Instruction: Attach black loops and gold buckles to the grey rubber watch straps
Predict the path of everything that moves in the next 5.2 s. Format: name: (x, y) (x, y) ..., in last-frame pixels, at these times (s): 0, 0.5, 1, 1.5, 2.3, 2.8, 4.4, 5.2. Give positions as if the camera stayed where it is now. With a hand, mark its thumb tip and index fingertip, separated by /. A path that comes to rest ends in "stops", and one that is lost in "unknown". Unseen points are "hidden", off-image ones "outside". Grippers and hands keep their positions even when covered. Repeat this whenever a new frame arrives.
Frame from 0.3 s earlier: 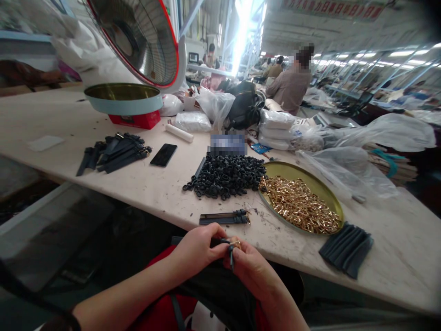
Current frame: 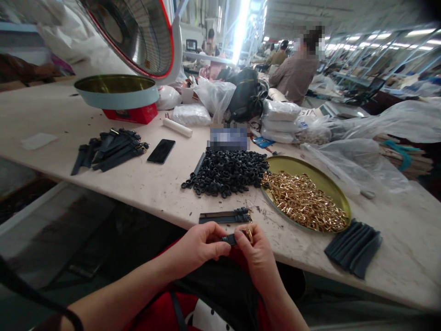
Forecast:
grey rubber watch strap: (229, 239) (226, 238) (231, 242) (239, 238) (240, 235) (243, 232) hidden hidden
left hand: (231, 249)/(227, 245) (227, 241)/(231, 238) (225, 248)/(224, 254) (235, 241)/(229, 253) (239, 241)/(233, 252) (241, 237)/(237, 244) (196, 160)/(194, 162) (200, 164)/(195, 162)
right hand: (237, 232)/(239, 231) (232, 237)/(229, 241) (238, 239)/(232, 234) (248, 231)/(242, 226) (247, 235)/(240, 231) (248, 233)/(242, 228) (237, 216)/(238, 211) (236, 218)/(235, 213)

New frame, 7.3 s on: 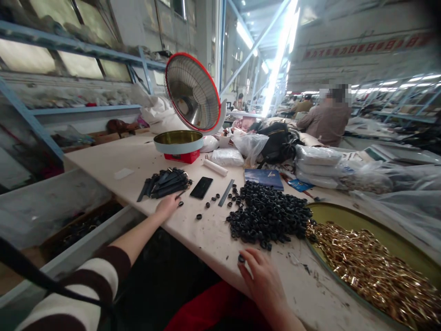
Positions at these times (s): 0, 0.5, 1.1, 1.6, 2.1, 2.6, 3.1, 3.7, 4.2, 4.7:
grey rubber watch strap: (176, 197) (214, 207) (248, 288) (255, 265) (251, 263) (261, 255) (267, 277) (270, 254) (278, 258) (284, 267)
black rubber loop: (241, 259) hidden hidden (275, 266) (273, 262) (273, 257) (270, 277) hidden hidden hidden
left hand: (184, 196)/(183, 197) (232, 204)/(228, 202) (267, 276)/(274, 266) (241, 249)/(235, 250) (255, 265)/(257, 262) (261, 258)/(258, 266) (268, 281)/(265, 294) (266, 257)/(267, 266) (274, 259)/(271, 268) (278, 271)/(276, 281)
right hand: (245, 263)/(242, 253) (258, 259)/(254, 253) (271, 258)/(270, 252) (292, 302)/(291, 300) (278, 262)/(278, 264) (273, 258)/(276, 266) (273, 279)/(272, 276) (335, 247)/(332, 246) (338, 238)/(341, 243) (332, 238)/(339, 243)

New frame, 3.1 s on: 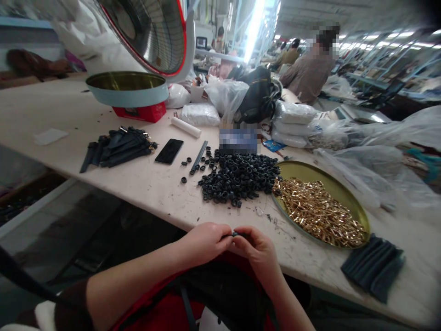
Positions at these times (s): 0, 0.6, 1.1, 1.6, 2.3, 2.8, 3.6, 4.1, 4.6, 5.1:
grey rubber watch strap: (232, 235) (235, 214) (243, 216) (247, 225) (241, 213) (243, 207) (237, 218) (239, 227) (239, 228) (244, 248)
gold buckle: hidden hidden hidden hidden hidden (251, 214) (249, 228) (242, 225) (232, 230) (234, 243)
left hand: (232, 240)/(228, 250) (231, 218)/(232, 225) (239, 219)/(236, 226) (241, 229)/(239, 237) (238, 217)/(236, 225) (248, 218)/(244, 220) (235, 227)/(234, 236) (236, 230)/(235, 238) (234, 232)/(232, 240) (242, 251)/(230, 252)
right hand: (236, 236)/(236, 233) (292, 200)/(289, 199) (295, 191)/(296, 195) (290, 192)/(295, 195) (296, 195)/(295, 198) (252, 216)/(250, 223) (250, 228)/(250, 221) (244, 222)/(241, 221) (241, 228)/(235, 231) (240, 246)/(237, 252)

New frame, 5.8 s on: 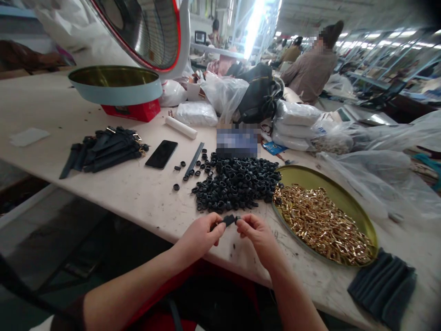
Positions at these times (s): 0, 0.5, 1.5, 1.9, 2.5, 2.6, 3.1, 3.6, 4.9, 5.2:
grey rubber watch strap: (226, 222) (228, 248) (226, 274) (229, 265) (230, 268) (230, 272) (219, 246) (224, 242) (233, 241) (233, 241)
grey rubber watch strap: (194, 161) (194, 161) (194, 161) (194, 161) (194, 161) (194, 161) (194, 161) (191, 160) (168, 236) (180, 273)
gold buckle: hidden hidden (249, 272) (242, 256) hidden hidden hidden hidden hidden hidden
black rubber loop: (237, 220) (236, 247) (236, 270) (235, 263) (238, 253) (239, 252) (241, 245) (242, 243) hidden hidden
black rubber loop: hidden hidden hidden hidden hidden hidden hidden hidden (234, 241) (237, 253)
left hand: (226, 226)/(223, 233) (232, 252)/(232, 262) (234, 292)/(232, 285) (233, 276)/(237, 274) (236, 280)/(240, 268) (234, 282)/(241, 266) (219, 226)/(221, 217) (195, 158)/(190, 157) (199, 244)/(196, 244) (208, 270)/(211, 275)
right hand: (238, 221)/(238, 226) (240, 245)/(238, 239) (242, 277)/(243, 283) (239, 255)/(238, 254) (236, 269)/(235, 273) (239, 271)/(234, 275) (248, 245)/(245, 245) (249, 241)/(248, 235) (237, 240)/(237, 240) (243, 252)/(240, 243)

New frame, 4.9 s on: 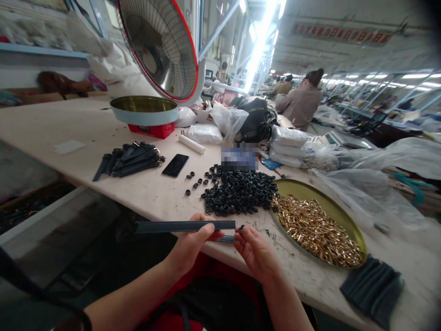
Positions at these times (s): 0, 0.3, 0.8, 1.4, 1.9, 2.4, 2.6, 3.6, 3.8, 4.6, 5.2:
grey rubber watch strap: (186, 226) (194, 259) (215, 244) (247, 226) (240, 221) (230, 242) (231, 242) (240, 249) (242, 249) (243, 260) (247, 255)
black rubber loop: (240, 230) (243, 239) (246, 240) hidden hidden hidden hidden hidden hidden hidden hidden
gold buckle: hidden hidden hidden hidden (255, 226) (241, 245) (239, 247) (246, 243) (240, 246) (235, 263) (239, 250)
left hand: (215, 225)/(212, 227) (221, 245)/(224, 248) (234, 239)/(238, 243) (247, 226)/(247, 234) (251, 227)/(245, 232) (237, 248)/(232, 254) (237, 249)/(232, 253) (241, 247)/(238, 258) (241, 249)/(240, 261) (241, 267)/(237, 278) (242, 259)/(236, 270)
right hand: (243, 228)/(242, 230) (247, 235)/(245, 232) (248, 236)/(250, 227) (285, 210)/(287, 214) (262, 223)/(258, 229) (239, 243)/(241, 246) (234, 247)/(236, 249) (248, 242)/(246, 245) (243, 246)/(242, 250) (247, 262)/(243, 267) (244, 255)/(247, 259)

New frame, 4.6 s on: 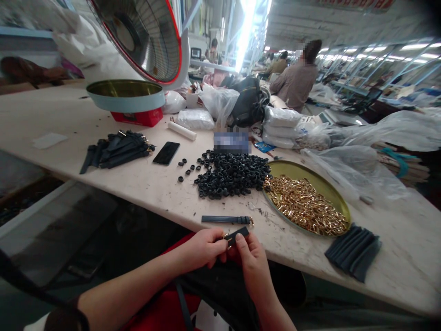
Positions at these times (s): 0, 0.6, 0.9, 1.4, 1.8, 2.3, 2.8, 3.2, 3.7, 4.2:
grey rubber watch strap: (235, 236) (239, 229) (239, 219) (241, 207) (241, 203) (229, 221) (228, 223) (226, 221) (226, 224) (228, 252)
gold buckle: (227, 239) (230, 227) (230, 216) hidden hidden hidden (230, 227) (237, 224) (246, 221) hidden
black rubber loop: hidden hidden hidden (271, 184) (251, 200) (240, 218) (236, 220) (233, 222) (233, 223) hidden
left hand: (232, 242)/(228, 251) (232, 234)/(227, 245) (235, 222)/(230, 228) (240, 208)/(240, 214) (239, 205)/(236, 211) (227, 224)/(226, 229) (225, 225)/(231, 213) (230, 219)/(227, 214) (231, 229)/(234, 225) (229, 259)/(235, 247)
right hand: (238, 237)/(234, 242) (234, 231)/(237, 235) (239, 221)/(235, 223) (269, 185)/(268, 185) (253, 199)/(251, 199) (244, 218)/(242, 221) (236, 219)/(234, 219) (235, 218)/(228, 222) (236, 219)/(239, 221) (235, 253)/(232, 254)

